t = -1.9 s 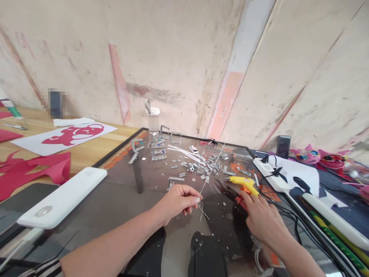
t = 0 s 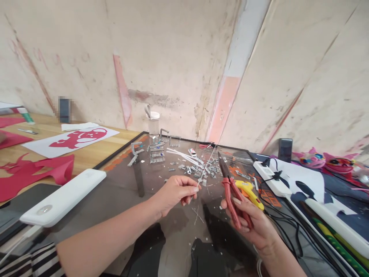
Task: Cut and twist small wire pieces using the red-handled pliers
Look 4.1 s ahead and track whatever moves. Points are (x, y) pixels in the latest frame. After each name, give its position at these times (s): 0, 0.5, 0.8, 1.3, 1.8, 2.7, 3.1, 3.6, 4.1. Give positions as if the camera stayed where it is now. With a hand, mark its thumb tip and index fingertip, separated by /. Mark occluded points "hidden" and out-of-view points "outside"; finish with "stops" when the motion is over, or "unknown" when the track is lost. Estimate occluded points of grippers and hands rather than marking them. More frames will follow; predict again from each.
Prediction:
red-handled pliers: (227, 183) (229, 184) (229, 195) (225, 197) (222, 197) (213, 201) stops
thin silver wire: (203, 173) (201, 170) (198, 170) (201, 173) (197, 173) (203, 184) stops
left hand: (200, 189)/(199, 191) (199, 184)/(199, 185) (194, 185)/(194, 187) (197, 188)/(198, 189) (194, 184)/(195, 186) (198, 197)/(200, 199) stops
right hand: (232, 200)/(226, 192) (233, 208)/(230, 183) (228, 210)/(223, 205) (227, 214)/(220, 209) (225, 211)/(218, 194) (220, 213)/(217, 219) (215, 211)/(215, 217) stops

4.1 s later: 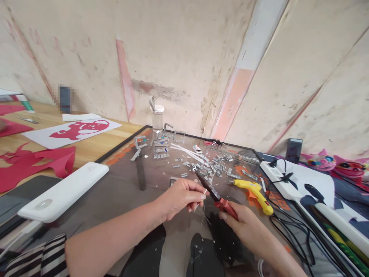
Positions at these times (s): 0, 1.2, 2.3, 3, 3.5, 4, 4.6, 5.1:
right hand: (222, 213)/(221, 218) (223, 211)/(221, 214) (223, 213)/(219, 214) (222, 214)/(221, 219) (222, 214)/(223, 220) (225, 223)/(224, 221) (226, 225)/(223, 220) (222, 222)/(221, 220)

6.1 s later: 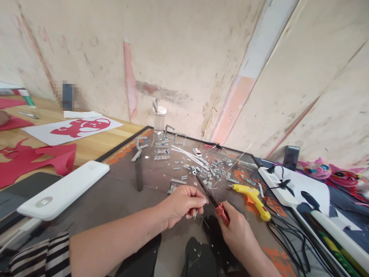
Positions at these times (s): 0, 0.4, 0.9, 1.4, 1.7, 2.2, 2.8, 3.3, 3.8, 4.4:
red-handled pliers: (217, 206) (218, 208) (219, 209) (221, 206) (220, 207) (222, 206) (222, 211) (223, 215) (224, 215) (222, 210)
thin silver wire: (214, 188) (214, 189) (216, 190) (216, 191) (215, 189) (216, 191) (216, 192) (215, 197) stops
left hand: (209, 201)/(205, 203) (210, 203)/(205, 205) (210, 204)/(205, 206) (211, 203)/(206, 205) (211, 204)/(207, 207) (211, 204)/(206, 205) (212, 207)/(206, 208) (212, 210)/(207, 211) stops
right hand: (218, 213)/(222, 219) (219, 217)/(221, 221) (223, 215)/(223, 218) (225, 216)/(224, 216) (222, 217)/(221, 219) (225, 216)/(223, 218) (220, 222)/(223, 227) (219, 225)/(219, 229) (221, 225)/(220, 229) (226, 218)/(223, 218)

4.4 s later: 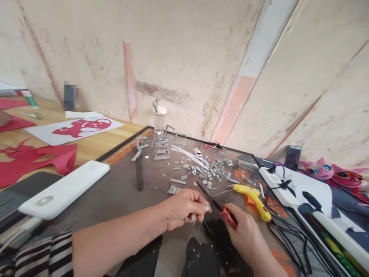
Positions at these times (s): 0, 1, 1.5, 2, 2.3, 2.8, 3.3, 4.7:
left hand: (211, 209)/(207, 211) (210, 207)/(207, 211) (214, 211)/(209, 213) (213, 208)/(210, 210) (211, 198)/(210, 204) (211, 201)/(208, 205) (215, 204)/(208, 210) (210, 204)/(206, 211)
right hand: (225, 217)/(222, 218) (227, 217)/(224, 216) (221, 228)/(221, 234) (218, 224)/(223, 231) (222, 222)/(226, 228) (219, 221)/(222, 226) (219, 221)/(222, 227) (227, 215)/(221, 213)

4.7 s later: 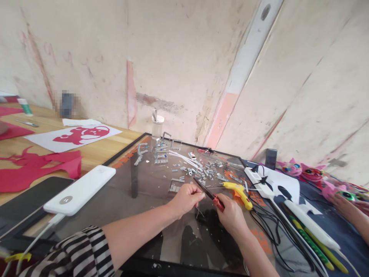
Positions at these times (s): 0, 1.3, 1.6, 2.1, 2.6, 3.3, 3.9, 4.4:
thin silver wire: (209, 189) (211, 180) (211, 183) (211, 184) (209, 183) (211, 184) (212, 189) (210, 184)
right hand: (218, 205)/(214, 203) (214, 208)/(212, 209) (214, 208)/(214, 210) (215, 204)/(213, 208) (212, 205)/(214, 212) (215, 205)/(214, 208) (220, 205)/(214, 201) (213, 206)/(213, 209)

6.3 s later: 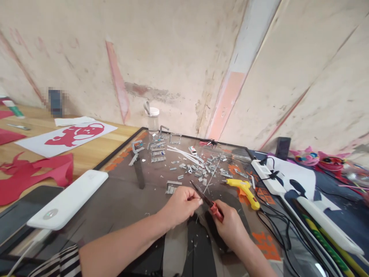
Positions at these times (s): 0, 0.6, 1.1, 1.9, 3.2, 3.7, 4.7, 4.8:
red-handled pliers: (212, 206) (226, 202) (218, 218) (211, 224) (227, 203) (227, 203) (214, 205) (214, 204)
thin silver wire: (206, 188) (209, 192) (202, 193) (202, 195) (204, 185) (203, 181) (211, 187) (211, 187)
left hand: (203, 201)/(200, 208) (208, 206)/(206, 212) (203, 195)/(204, 197) (202, 194)/(205, 197) (203, 192)/(202, 197) (202, 189)/(200, 194) (205, 198)/(203, 205) (205, 198)/(203, 205)
right hand: (216, 213)/(215, 216) (221, 209)/(224, 214) (217, 224)/(222, 231) (217, 229)/(218, 235) (227, 210)/(225, 210) (231, 211)/(228, 210) (218, 215)/(219, 222) (218, 215)/(219, 223)

